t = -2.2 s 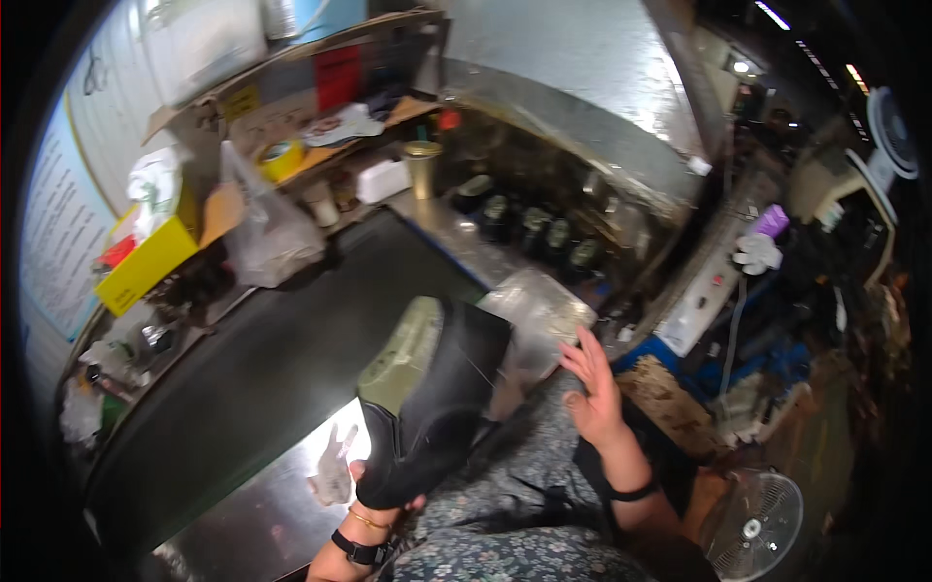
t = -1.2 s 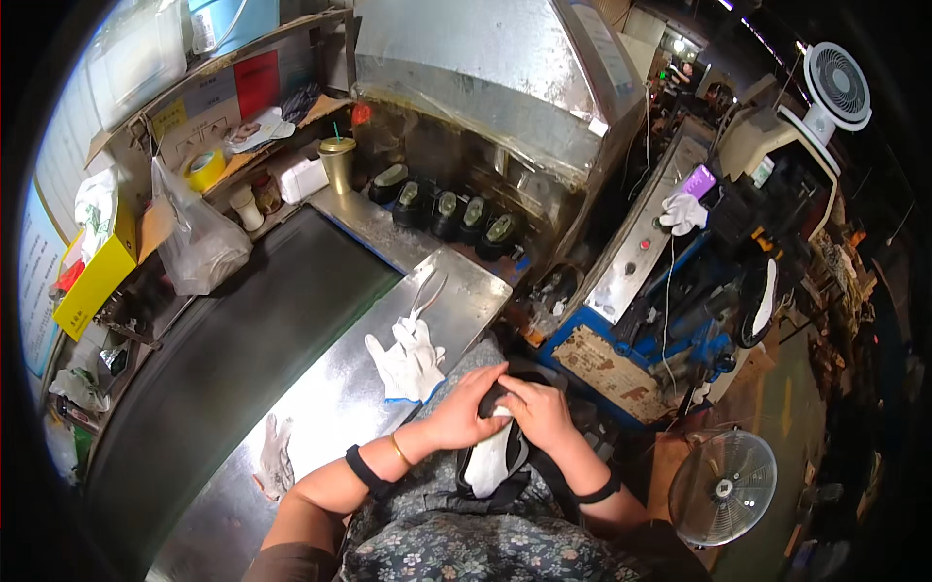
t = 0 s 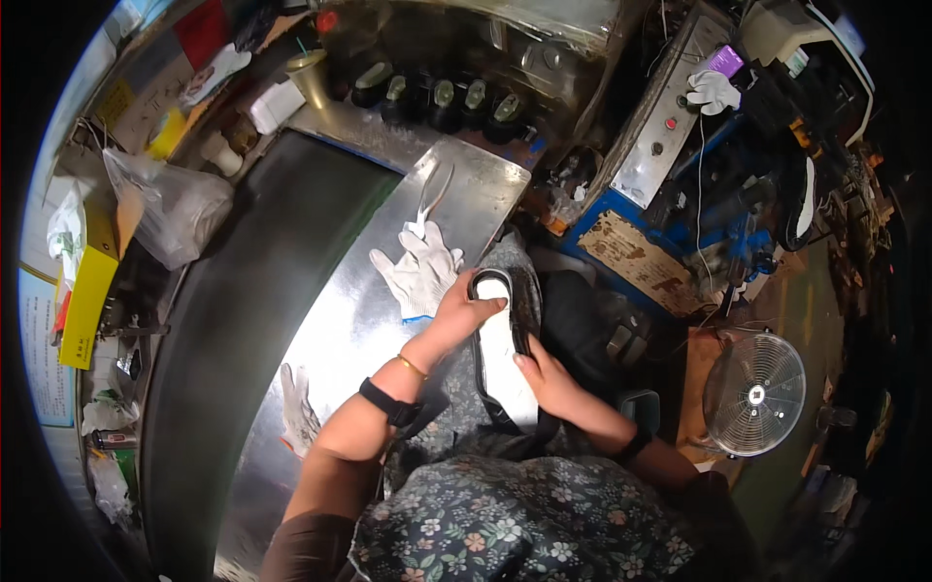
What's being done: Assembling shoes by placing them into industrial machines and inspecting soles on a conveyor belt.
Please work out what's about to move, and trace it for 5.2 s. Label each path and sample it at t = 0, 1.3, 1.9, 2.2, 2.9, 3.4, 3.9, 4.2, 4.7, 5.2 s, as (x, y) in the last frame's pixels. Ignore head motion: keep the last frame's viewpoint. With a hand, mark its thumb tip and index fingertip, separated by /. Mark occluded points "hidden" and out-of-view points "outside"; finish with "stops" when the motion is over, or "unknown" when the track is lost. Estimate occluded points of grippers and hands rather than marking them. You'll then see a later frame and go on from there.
black leather shoe with white bottom: (504, 354) (415, 331) (363, 330) stops
left hand: (500, 303)/(492, 280) (406, 356)/(388, 326) (488, 533)/(500, 398) outside outside unknown
right hand: (517, 359)/(523, 334) (485, 310)/(475, 291) (481, 320)/(478, 310) (480, 322)/(478, 312) (481, 318)/(478, 307) (481, 318)/(478, 307) (480, 318)/(480, 305) (478, 317)/(480, 305) (476, 319)/(478, 308) (477, 321)/(475, 312)

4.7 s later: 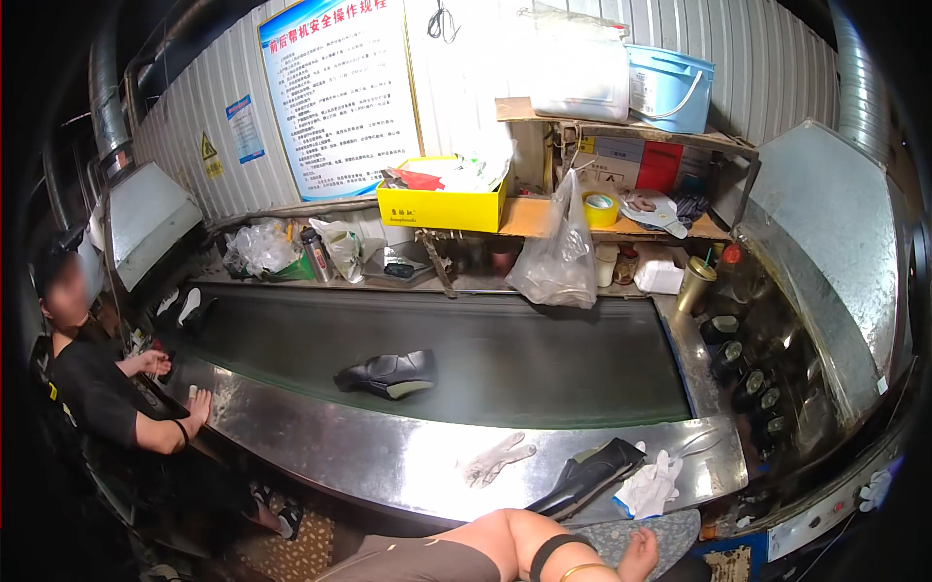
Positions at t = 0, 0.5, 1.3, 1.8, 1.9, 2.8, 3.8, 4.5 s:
black leather shoe with white bottom: hidden hidden hidden hidden hidden (667, 565) (731, 426) (731, 426)
right hand: (636, 536)/(642, 532) (631, 538)/(636, 532) (806, 572)/(808, 566) unknown

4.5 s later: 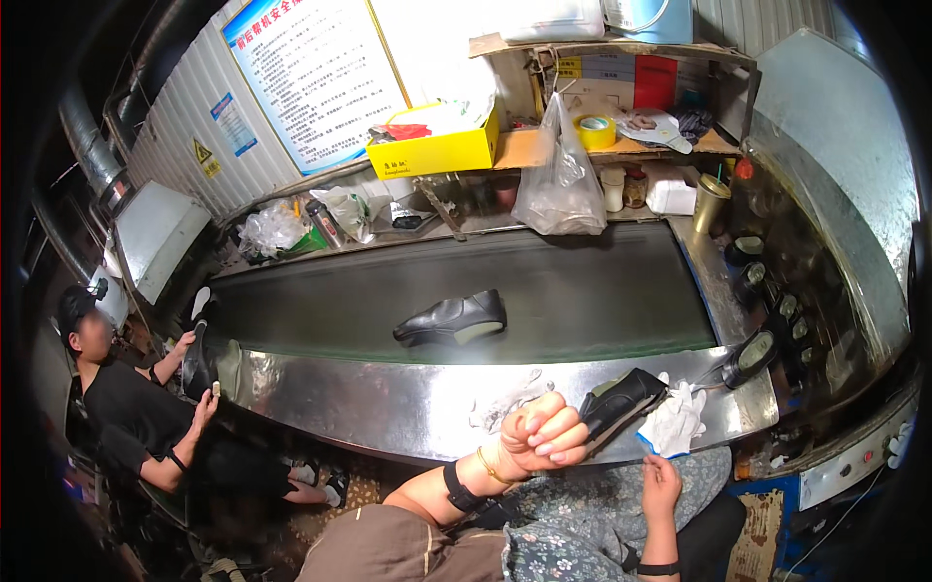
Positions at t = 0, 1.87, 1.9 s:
left hand: (526, 421)/(527, 427) (605, 451)/(603, 438) (606, 452)/(603, 440)
right hand: (648, 469)/(649, 461) (636, 464)/(646, 443) (628, 461)/(640, 440)

